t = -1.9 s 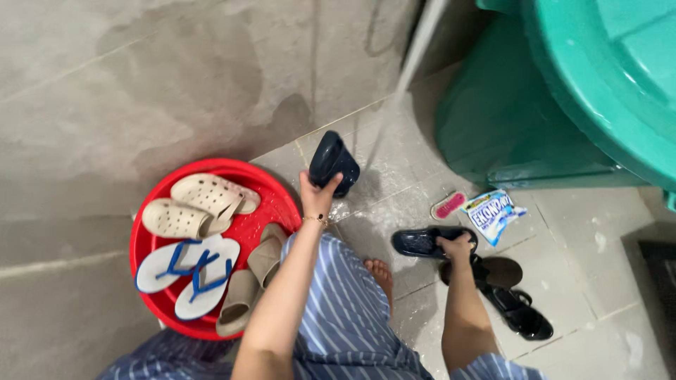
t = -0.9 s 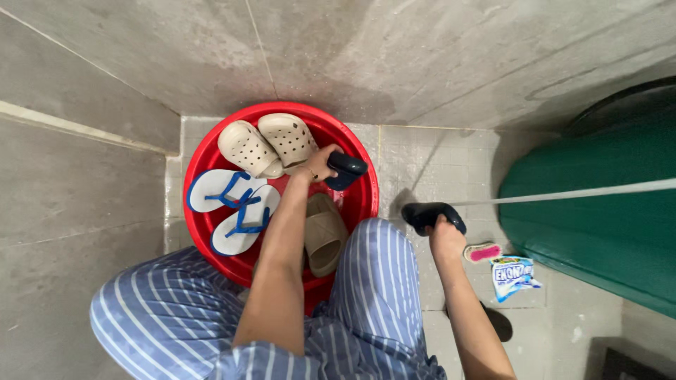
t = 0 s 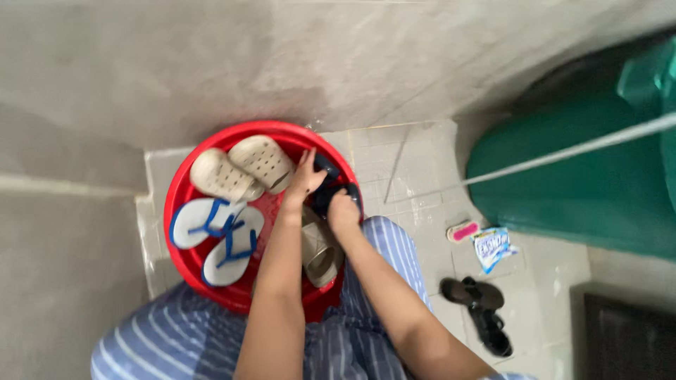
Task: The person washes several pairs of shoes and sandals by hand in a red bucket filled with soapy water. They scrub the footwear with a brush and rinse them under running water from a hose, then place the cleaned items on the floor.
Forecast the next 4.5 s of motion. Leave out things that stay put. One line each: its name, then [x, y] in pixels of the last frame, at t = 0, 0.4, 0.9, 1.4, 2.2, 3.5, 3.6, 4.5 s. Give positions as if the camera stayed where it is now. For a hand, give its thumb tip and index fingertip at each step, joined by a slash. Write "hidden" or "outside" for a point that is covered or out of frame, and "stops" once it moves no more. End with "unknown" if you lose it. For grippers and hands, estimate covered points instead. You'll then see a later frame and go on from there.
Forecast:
navy slide sandal: [325, 171] [317, 174] [324, 153] stops
navy slide sandal: [338, 198] [342, 207] [340, 182] stops
black strappy sandal: [471, 292] [471, 292] [484, 288] [423, 189] [404, 182] [436, 173] [444, 173] [260, 176]
black strappy sandal: [490, 328] [490, 328] [490, 328] [490, 328] [481, 294] [459, 190] [458, 192] [404, 146]
left hand: [325, 171]/[311, 146] [322, 192]/[308, 174] [357, 187]/[347, 169] [450, 206]/[425, 175] [409, 180]/[401, 170] [435, 176]/[428, 160] [443, 179]/[436, 164] [261, 182]/[240, 174]
right hand: [339, 195]/[343, 194] [322, 212]/[327, 202] [470, 274]/[482, 289] [416, 236]/[439, 221] [478, 279]/[484, 287] [461, 199]/[472, 207] [459, 199]/[469, 207] [406, 167]/[416, 157]

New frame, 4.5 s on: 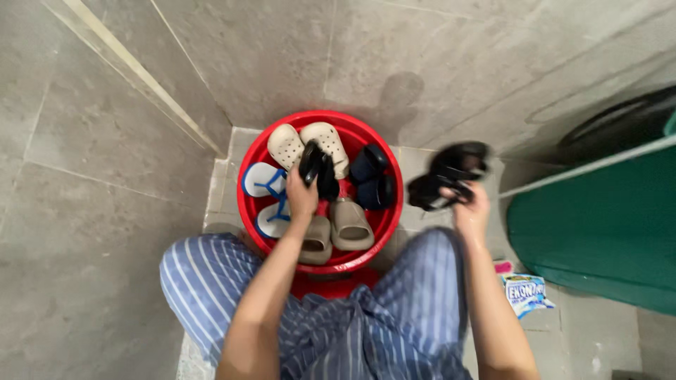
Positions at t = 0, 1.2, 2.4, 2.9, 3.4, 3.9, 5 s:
black strappy sandal: [317, 169] [288, 211] [305, 204] stops
black strappy sandal: [449, 177] [298, 191] [314, 188] stops
red plastic basin: [320, 192] [320, 192] [320, 192] [320, 192] [320, 192] [328, 189] [486, 226]
left hand: [316, 175]/[301, 163] [291, 227]/[279, 235] [453, 247]/[449, 226] [337, 299]/[324, 266] [271, 333]/[266, 323] [251, 185]/[239, 187] [391, 264]/[400, 237]
right hand: [446, 197]/[459, 190] [327, 197]/[325, 181] outside [433, 282]/[445, 243] [432, 289]/[438, 293] [401, 208]/[398, 214] [484, 345]/[509, 320]

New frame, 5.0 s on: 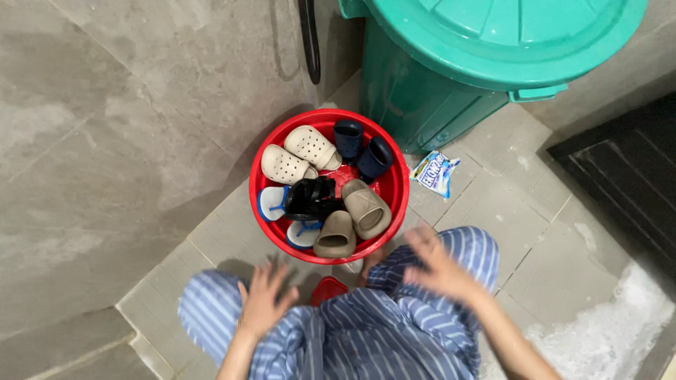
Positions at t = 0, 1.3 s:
left hand: [297, 296]/[285, 266] [248, 199]/[269, 190]
right hand: [408, 275]/[406, 236] [453, 183]/[433, 181]

